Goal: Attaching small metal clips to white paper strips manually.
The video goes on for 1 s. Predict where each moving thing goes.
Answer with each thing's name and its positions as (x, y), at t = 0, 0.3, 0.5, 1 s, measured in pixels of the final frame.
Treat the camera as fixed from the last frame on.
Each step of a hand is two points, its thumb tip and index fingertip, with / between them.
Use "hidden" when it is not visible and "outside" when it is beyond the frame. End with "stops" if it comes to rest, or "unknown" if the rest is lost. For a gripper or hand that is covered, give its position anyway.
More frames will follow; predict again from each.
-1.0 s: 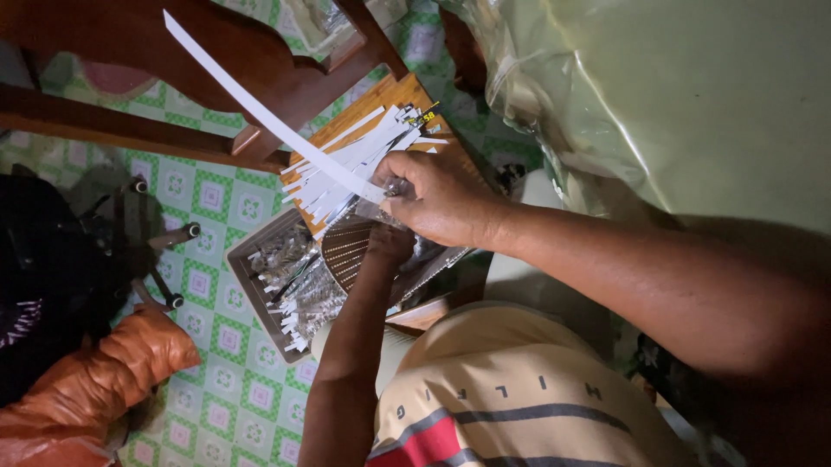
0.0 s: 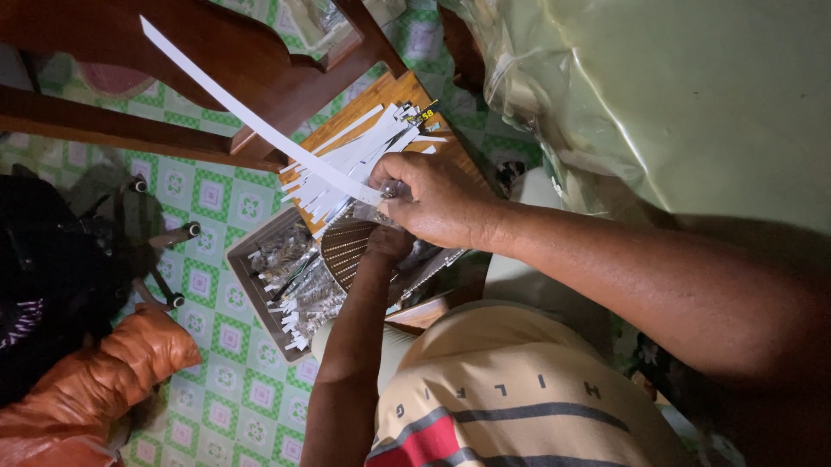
left hand: (382, 233)/(384, 221) (375, 230)/(381, 212) (370, 224)/(378, 204) (387, 234)/(389, 220)

